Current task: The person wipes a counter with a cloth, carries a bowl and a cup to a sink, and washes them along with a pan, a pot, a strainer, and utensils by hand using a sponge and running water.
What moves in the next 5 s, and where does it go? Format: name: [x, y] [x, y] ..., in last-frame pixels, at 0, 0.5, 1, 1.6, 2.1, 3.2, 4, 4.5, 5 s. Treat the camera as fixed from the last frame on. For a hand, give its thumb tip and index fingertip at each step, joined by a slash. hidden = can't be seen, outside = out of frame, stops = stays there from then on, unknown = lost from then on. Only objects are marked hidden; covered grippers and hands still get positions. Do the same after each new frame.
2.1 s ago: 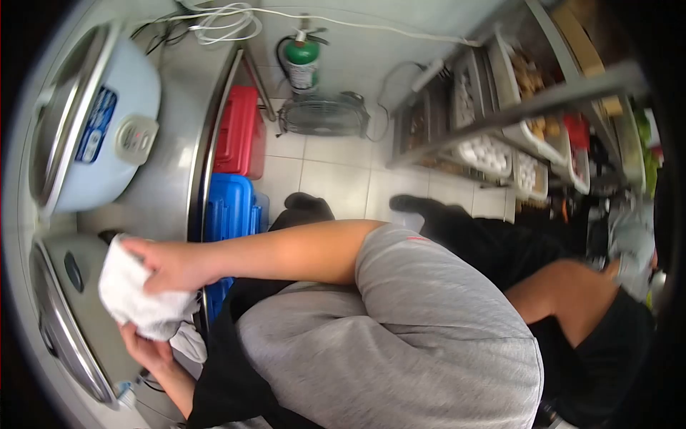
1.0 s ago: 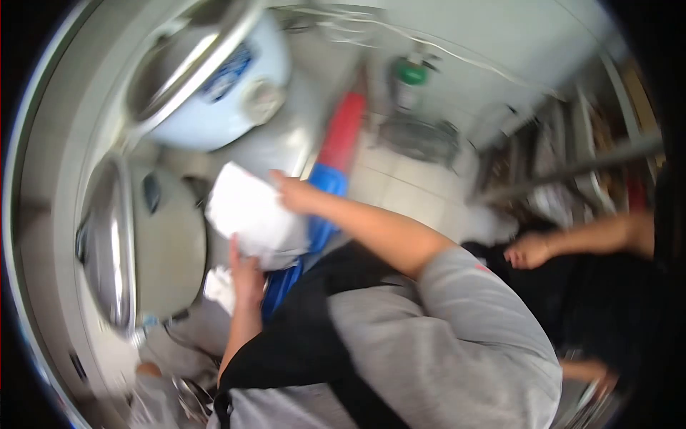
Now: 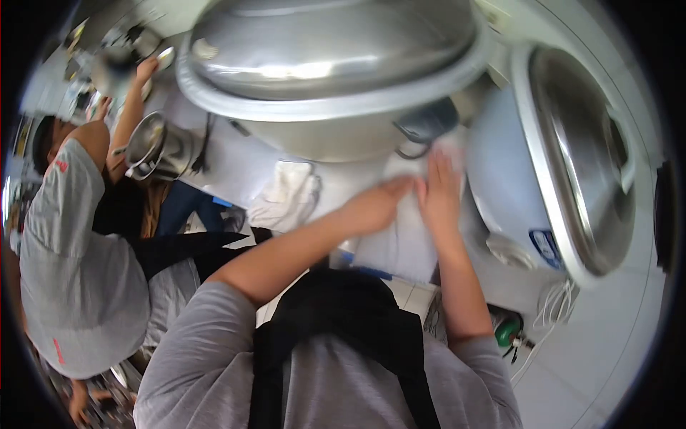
large white cloth with red marks: [407, 220] [416, 206] [416, 206] [416, 206] hidden hidden hidden hidden hidden
small white wiping cloth: [285, 197] [285, 197] [267, 194] [235, 174] [217, 107] hidden hidden hidden hidden
steel mixing bowl: [147, 145] [147, 145] [146, 139] [129, 215] [124, 302] [85, 304] [69, 223] [69, 204] [77, 199]
steel pot: [171, 150] [171, 150] [161, 160] [150, 228] [144, 303] [98, 309] [80, 228] [79, 208] [87, 204]
wooden utensil with red band: hidden hidden [118, 159] [107, 230] [119, 328] [88, 323] [68, 237] [67, 217] [75, 215]
white-handled strainer: hidden [117, 152] [119, 147] [103, 219] [106, 319] [79, 317] [65, 233] [64, 213] [71, 211]
left hand: [391, 207]/[409, 180] [144, 177]/[154, 178] [147, 169]/[150, 160] [132, 242]/[129, 230] [137, 325]/[134, 318] [94, 318]/[94, 317] [76, 236]/[75, 233] [74, 216]/[74, 213] [82, 212]/[82, 211]
right hand: [419, 180]/[431, 156] [344, 249]/[335, 212] [247, 204]/[246, 191] [223, 176]/[216, 160] [208, 109]/[207, 91] [135, 266]/[140, 263] [152, 275]/[159, 275] [137, 241]/[143, 241] [126, 209]/[131, 209]

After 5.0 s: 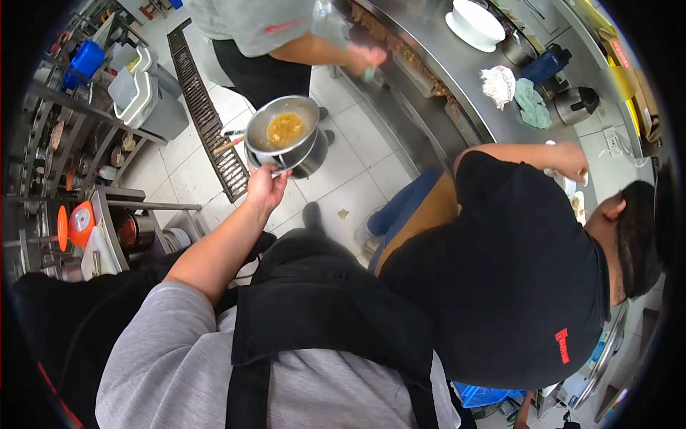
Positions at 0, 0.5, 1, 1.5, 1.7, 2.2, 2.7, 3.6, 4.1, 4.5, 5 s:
small white wiping cloth: hidden hidden hidden hidden hidden [289, 182] [319, 162] [478, 59] stops
steel mixing bowl: [283, 125] [251, 132] [213, 136] [170, 127] [155, 130] [148, 79] [163, 35] [185, 10] [180, 7] outside [161, 73]
steel pot: [298, 154] [253, 153] [208, 154] [177, 135] [172, 131] [159, 87] [173, 44] [201, 19] [196, 16] outside [182, 77]
wooden utensil with red band: [229, 146] [205, 148] [179, 159] [141, 157] [129, 156] hidden hidden hidden hidden hidden [142, 98]
white-handled strainer: [233, 133] [208, 137] [179, 150] [141, 147] [127, 148] hidden hidden hidden hidden hidden hidden
white plastic scoop: hidden hidden hidden hidden hidden hidden hidden hidden [517, 45] [520, 50] [525, 59]
left hand: [276, 168]/[265, 155] [242, 161]/[231, 150] [208, 162]/[198, 158] [173, 142]/[167, 144] [160, 147]/[157, 148] [147, 93]/[148, 92] [180, 39]/[182, 37] [532, 77]/[540, 84] [531, 69]/[537, 72] [479, 4]/[482, 3] [171, 89]/[175, 91]
right hand: [439, 279]/[441, 279] [453, 179]/[456, 180] [419, 141]/[424, 142] [379, 117]/[383, 121] [355, 128]/[360, 133] [287, 155]/[294, 160] [325, 140]/[333, 146] [530, 49]/[538, 62] [525, 46]/[526, 52] [523, 48]/[527, 50] [533, 55]/[538, 54]

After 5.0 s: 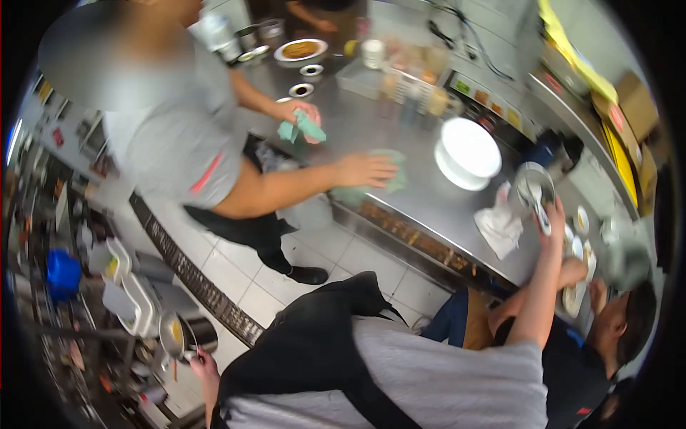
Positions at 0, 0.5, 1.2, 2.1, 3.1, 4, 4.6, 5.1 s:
steel mixing bowl: [173, 335] [164, 309] [118, 307] [74, 213] [79, 157] [86, 132] [88, 124] [80, 137]
steel pot: [196, 331] [181, 313] [122, 317] [74, 217] [80, 158] [86, 134] [87, 126] [80, 139]
wooden utensil with red band: [176, 370] [150, 336] [106, 331] [62, 223] [69, 167] [75, 141] [79, 134] [72, 149]
white-handled strainer: hidden [145, 328] [104, 325] [63, 220] [71, 164] [76, 139] [79, 132] [73, 148]
steel cup: [534, 184] [215, 280] [91, 265] [100, 168] [96, 128] [104, 106] [107, 102] [92, 119]
white plastic scoop: [539, 206] [254, 276] [100, 261] [110, 168] [103, 128] [109, 106] [112, 100] [96, 115]
left hand: [196, 350]/[201, 348] [175, 333]/[172, 328] [120, 324]/[118, 324] [70, 222]/[70, 221] [75, 163]/[75, 165] [82, 136]/[81, 138] [85, 128]/[83, 132] [78, 139]/[76, 146]
right hand: [548, 202]/[549, 188] [251, 270]/[250, 240] [96, 257]/[94, 248] [108, 166]/[114, 157] [102, 126]/[105, 122] [108, 105]/[111, 102] [111, 98]/[115, 95] [94, 114]/[96, 113]

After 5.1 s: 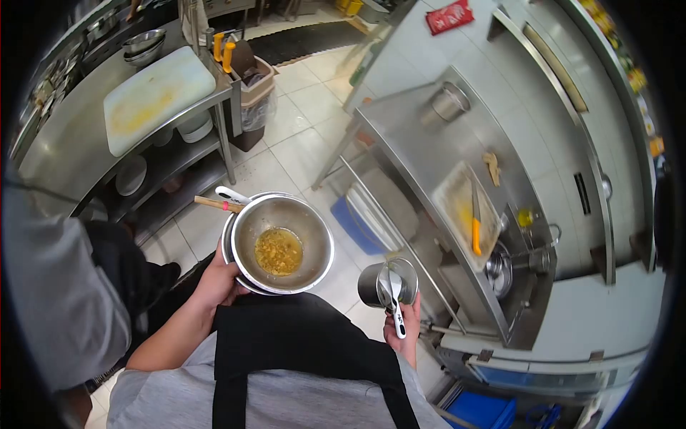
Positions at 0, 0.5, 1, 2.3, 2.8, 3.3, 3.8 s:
steel mixing bowl: [282, 243] [295, 86] [301, 22] outside outside outside outside
steel pot: [264, 257] [284, 95] [295, 28] outside outside outside outside
wooden utensil with red band: [218, 204] [279, 30] outside outside outside outside outside
white-handled strainer: [232, 195] [275, 40] outside outside outside outside outside
steel cup: [388, 283] [385, 161] [360, 47] [360, 2] outside outside outside
white plastic scoop: [394, 300] [394, 175] [368, 54] [364, 4] outside outside outside
left hand: [248, 262]/[234, 228] [272, 89]/[264, 80] [287, 21]/[279, 19] outside outside outside outside
right hand: [400, 304]/[415, 289] [400, 165]/[410, 164] [373, 49]/[375, 45] outside/[369, 0] outside outside outside

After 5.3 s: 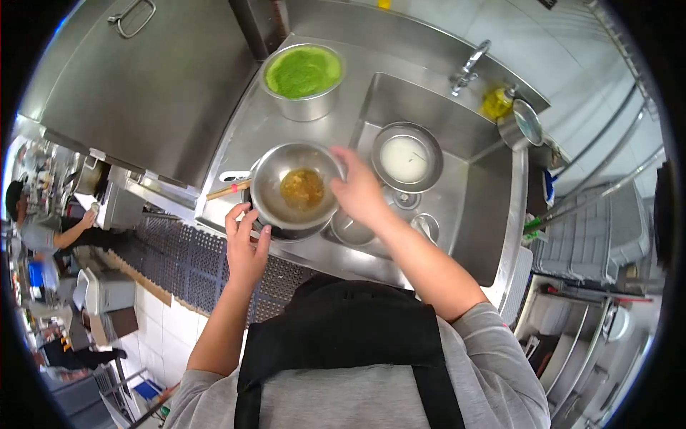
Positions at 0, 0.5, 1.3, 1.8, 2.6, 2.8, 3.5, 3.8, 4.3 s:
steel mixing bowl: [297, 186] [408, 190] [369, 223] [364, 221] [356, 219] stops
steel pot: [285, 220] [288, 195] [328, 213] [426, 224] [418, 239] stops
wooden utensil with red band: [228, 190] [228, 190] [331, 197] [438, 203] [442, 228] [438, 226] [438, 226] [438, 226] hidden
white-handled strainer: [235, 176] [235, 176] [325, 188] [441, 196] [445, 218] [445, 221] [445, 221] [446, 217] [448, 208]
steel cup: [424, 228] [424, 228] [424, 228] [427, 232] [458, 230] stops
white plastic scoop: [426, 228] [426, 228] [426, 228] [433, 242] [461, 233] stops
blue sponge: [527, 125] [527, 125] [527, 125] [527, 125] [527, 125] [527, 125] [527, 114] [539, 150] [430, 231]
left hand: [265, 229]/[260, 209] [275, 244]/[260, 211] [307, 244]/[305, 228] [411, 237]/[405, 219] [402, 233]/[407, 213] [409, 226]/[417, 206] [422, 233]/[435, 223] [419, 233]/[421, 219] [435, 204]/[434, 198]
right hand: [338, 176]/[337, 146] [431, 195]/[433, 176] [406, 233]/[401, 218] [442, 234]/[441, 227] [440, 215]/[434, 209] [524, 128]/[523, 123] [526, 112]/[531, 112] [556, 141]/[541, 136] [429, 218]/[433, 213]

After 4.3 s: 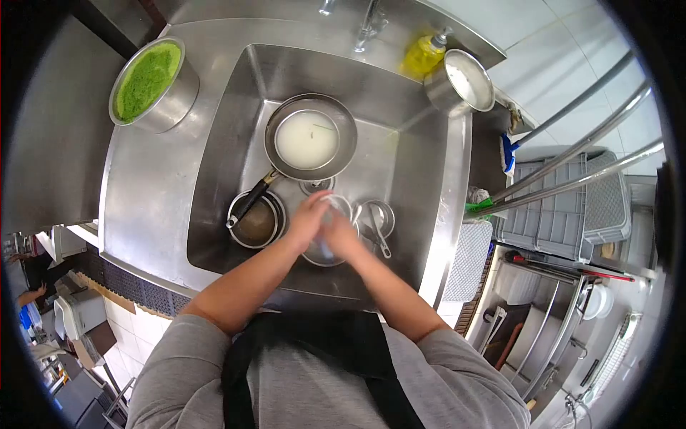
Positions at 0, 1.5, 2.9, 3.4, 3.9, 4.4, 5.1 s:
white-handled strainer: [341, 209] [334, 256] [347, 257] [345, 239] [341, 230] [338, 224] [331, 231]
blue sponge: [327, 236] [369, 286] [359, 254] [366, 229] [362, 214] [358, 216] [335, 242]
left hand: [328, 203]/[330, 193] [331, 254]/[337, 225] [333, 249]/[325, 206] [332, 240]/[333, 203] [329, 243]/[325, 199] [328, 237]/[322, 203] [318, 226]/[317, 194]
right hand: [320, 222]/[330, 212] [352, 219]/[354, 213] [346, 244]/[347, 242] [348, 229]/[352, 216] [349, 220]/[357, 203] [343, 220]/[346, 206] [331, 221]/[330, 220]

